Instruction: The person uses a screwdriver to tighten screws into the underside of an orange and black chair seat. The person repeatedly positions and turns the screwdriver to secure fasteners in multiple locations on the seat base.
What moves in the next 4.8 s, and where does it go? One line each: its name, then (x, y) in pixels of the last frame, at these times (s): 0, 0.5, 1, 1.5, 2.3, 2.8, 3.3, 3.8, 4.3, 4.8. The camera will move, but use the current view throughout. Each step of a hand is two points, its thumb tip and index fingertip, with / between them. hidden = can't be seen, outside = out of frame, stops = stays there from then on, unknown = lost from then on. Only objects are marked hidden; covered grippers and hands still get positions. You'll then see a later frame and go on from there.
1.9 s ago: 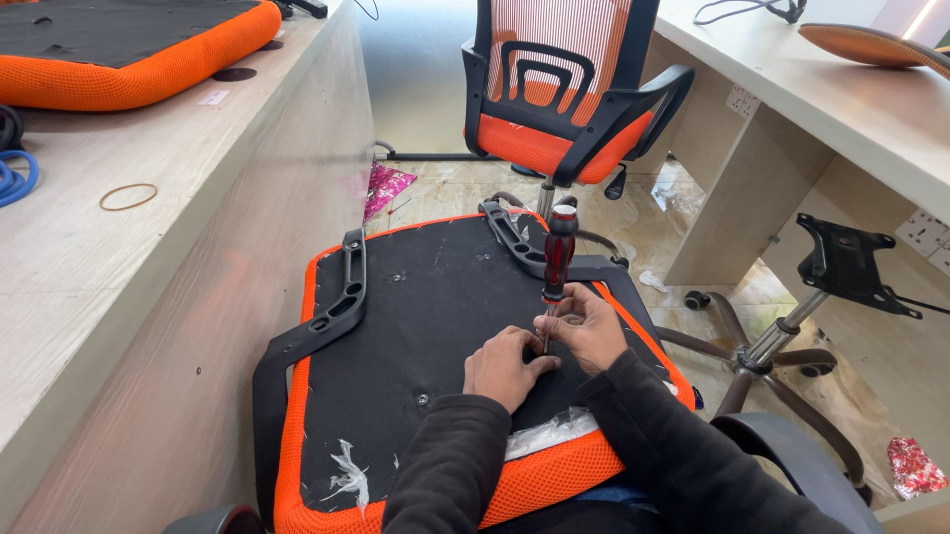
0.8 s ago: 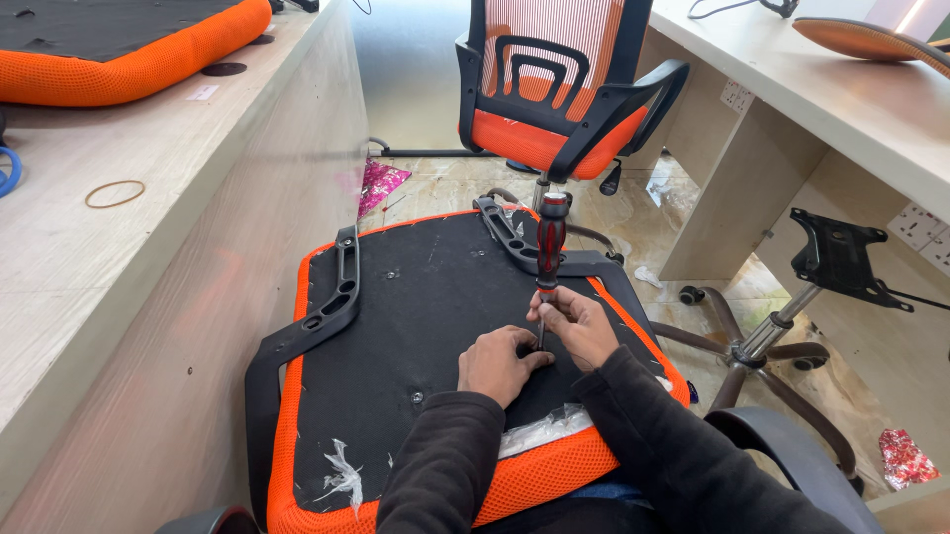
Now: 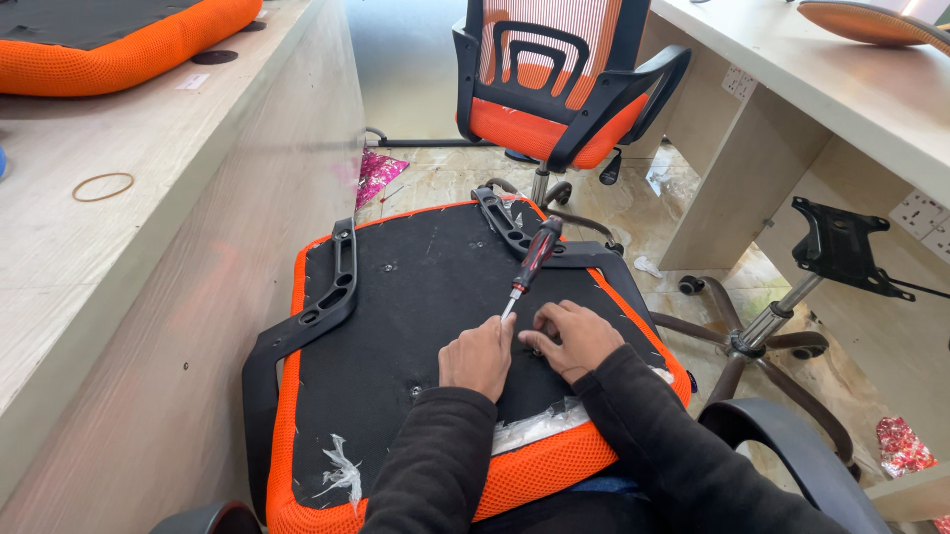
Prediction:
red and black screwdriver: (522, 282) (528, 300) stops
right hand: (527, 337)/(543, 332) (542, 357)/(528, 349) (531, 355)/(538, 344) (534, 348)/(537, 337) (531, 355)/(526, 348) (533, 357)/(531, 345) (535, 353)/(531, 340) (536, 349)/(533, 340) (540, 353)/(524, 342) (534, 348)/(532, 335)

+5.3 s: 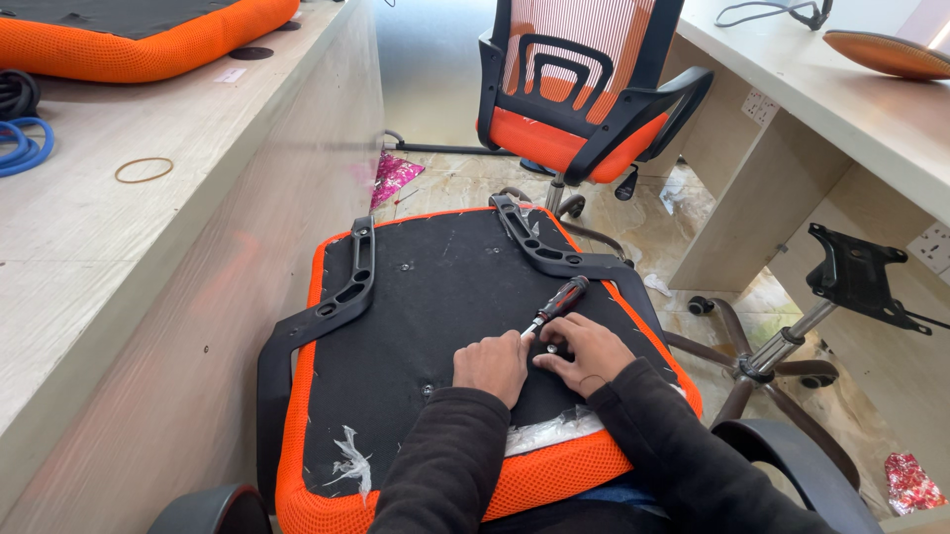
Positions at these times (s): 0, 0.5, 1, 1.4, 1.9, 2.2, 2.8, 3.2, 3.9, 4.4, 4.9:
red and black screwdriver: (543, 314) (544, 312) (544, 311) (543, 307) (544, 302) (545, 301) (547, 303) (542, 299) (541, 300) (535, 297) (521, 292)
left hand: (529, 334)/(512, 355) (530, 332)/(513, 354) (530, 331)/(514, 356) (528, 327)/(513, 351) (529, 326)/(517, 351) (529, 325)/(516, 350) (532, 325)/(519, 350) (526, 321)/(514, 346) (525, 322)/(513, 348) (521, 320)/(509, 345) (509, 317)/(503, 343)
right hand: (547, 361)/(546, 343) (548, 359)/(547, 343) (550, 359)/(553, 346) (550, 362)/(539, 345) (572, 359)/(545, 349) (552, 363)/(542, 349) (565, 359)/(549, 352) (546, 354)/(545, 340) (552, 351)/(537, 331) stops

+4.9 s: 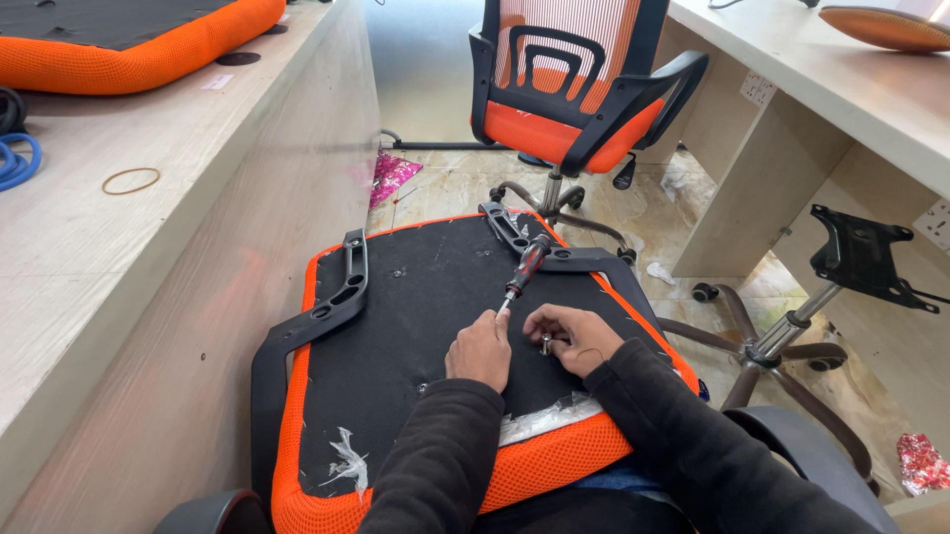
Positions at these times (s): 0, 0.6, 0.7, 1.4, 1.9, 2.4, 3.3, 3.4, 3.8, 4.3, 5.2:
red and black screwdriver: (515, 286) (520, 291) (520, 290) (521, 272) (474, 282) (470, 293) (429, 290) (447, 282) (505, 283) (492, 284) (488, 287)
silver screw: (545, 344) (543, 343) (541, 342) (533, 337) (508, 333) (513, 337) (527, 320) (524, 318) (521, 311) (517, 311) (511, 310)
left hand: (504, 311)/(498, 338) (507, 315)/(502, 343) (507, 314)/(501, 342) (510, 300)/(525, 320) (488, 298)/(502, 317) (487, 303)/(502, 316) (468, 307)/(479, 294) (481, 314)/(490, 298) (523, 315)/(531, 310) (506, 308)/(518, 324) (500, 309)/(511, 328)
right hand: (550, 349)/(530, 334) (536, 350)/(534, 330) (543, 347)/(536, 337) (540, 328)/(539, 315) (518, 330)/(516, 320) (521, 331)/(512, 319) (536, 319)/(530, 307) (534, 318)/(527, 307) (533, 316)/(523, 305) (566, 335)/(554, 323) (530, 350)/(557, 347)

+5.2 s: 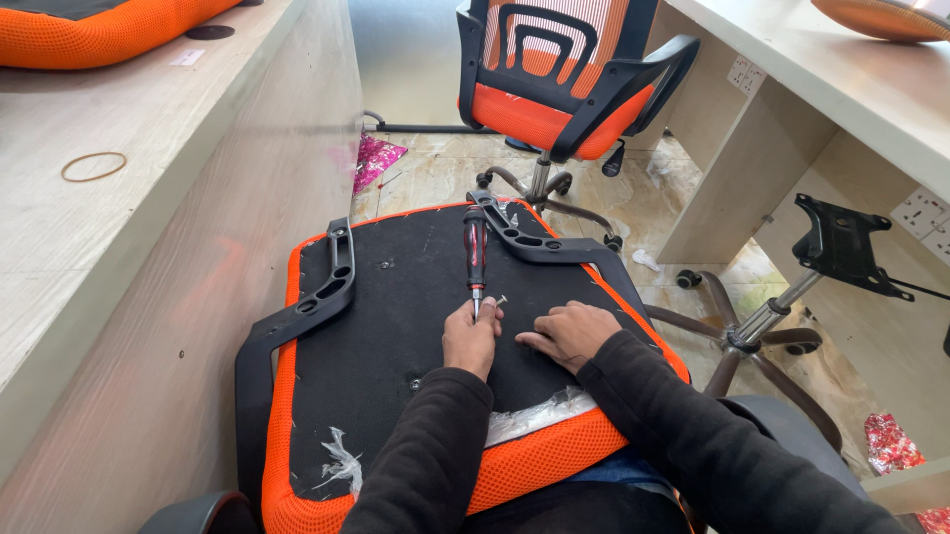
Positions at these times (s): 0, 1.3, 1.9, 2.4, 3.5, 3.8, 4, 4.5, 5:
red and black screwdriver: (477, 277) (474, 278) (527, 284) (594, 256) (550, 258) (535, 268) (524, 263) (526, 265) (537, 260)
silver screw: (500, 301) (500, 300) (510, 311) (519, 321) hidden hidden hidden hidden hidden
left hand: (489, 300)/(501, 319) (489, 299)/(502, 317) (515, 320)/(514, 328) (512, 319)/(509, 321) (540, 336)/(527, 320) (540, 333)/(541, 327) stops
right hand: (520, 342)/(547, 338) (526, 343)/(526, 321) (526, 292)/(529, 295) (600, 248)/(589, 239) (541, 285)/(541, 251) (530, 297)/(529, 273) (532, 298)/(523, 292) stops

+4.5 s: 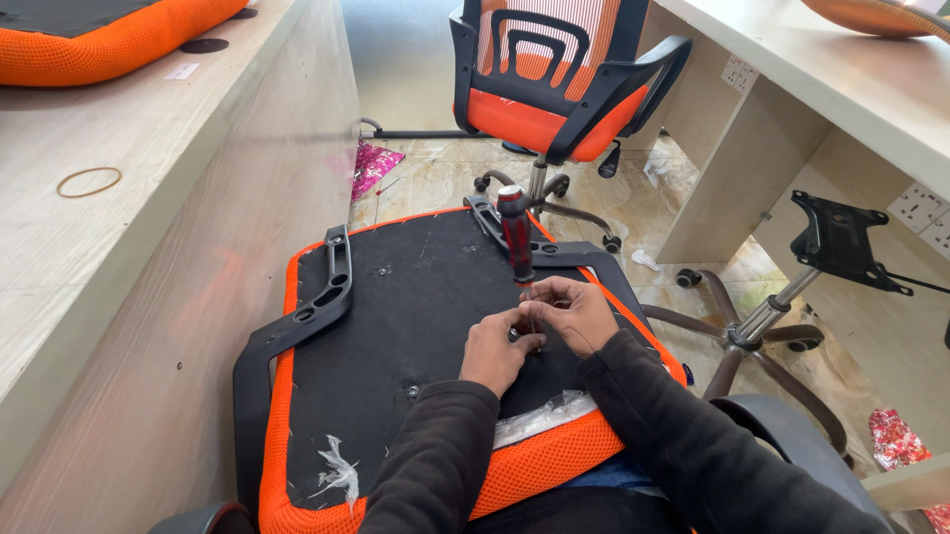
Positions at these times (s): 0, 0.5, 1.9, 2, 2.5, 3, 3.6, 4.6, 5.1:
right hand: (527, 304)/(523, 296) (530, 302)/(522, 300) (530, 301)/(524, 295) (528, 304)/(528, 298) (530, 304)/(524, 297) (525, 308)/(529, 304) (527, 307)/(525, 300) (521, 280)/(520, 275) (534, 282)/(524, 271)

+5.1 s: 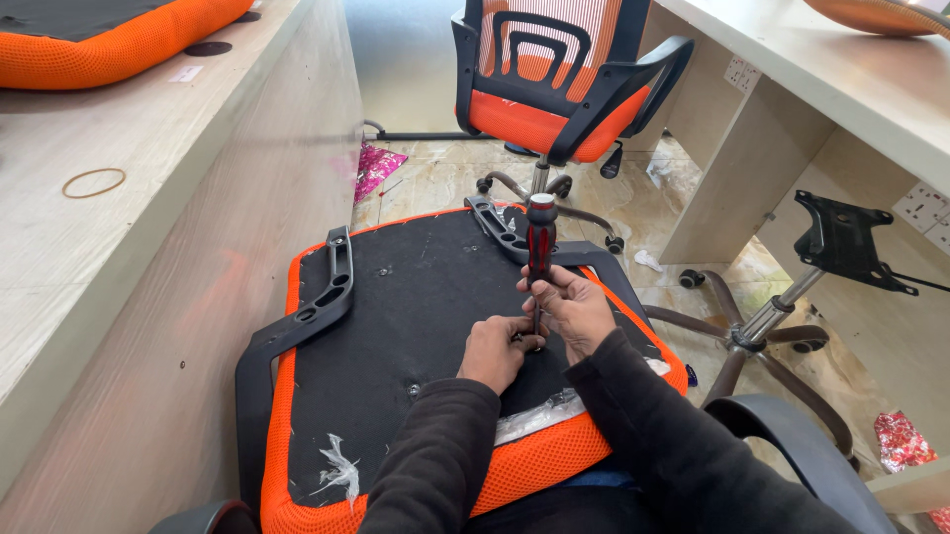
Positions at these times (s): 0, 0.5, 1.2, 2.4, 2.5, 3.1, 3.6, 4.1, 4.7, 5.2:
red and black screwdriver: (539, 270) (513, 261) (398, 305) (386, 309) (393, 308) (379, 315) (369, 324) (376, 319) (391, 305) (379, 312)
orange and black chair seat with armrests: (444, 344) (463, 344) (453, 343) stops
left hand: (539, 341)/(543, 332) (369, 326)/(380, 350) (395, 378)/(398, 358) (412, 382)/(409, 372) (416, 384)/(409, 374) (414, 387)/(404, 374) (413, 391)/(405, 380) (417, 394)/(409, 381) (417, 391)/(413, 379) (412, 385)/(409, 381)
right hand: (534, 282)/(524, 271) (503, 274)/(493, 267) (396, 322)/(385, 310) (394, 316)/(377, 316) (387, 325)/(381, 314) (390, 338)/(376, 304) (388, 353)/(374, 333) (388, 355)/(381, 340) (394, 351)/(387, 339) (385, 363)/(384, 346)

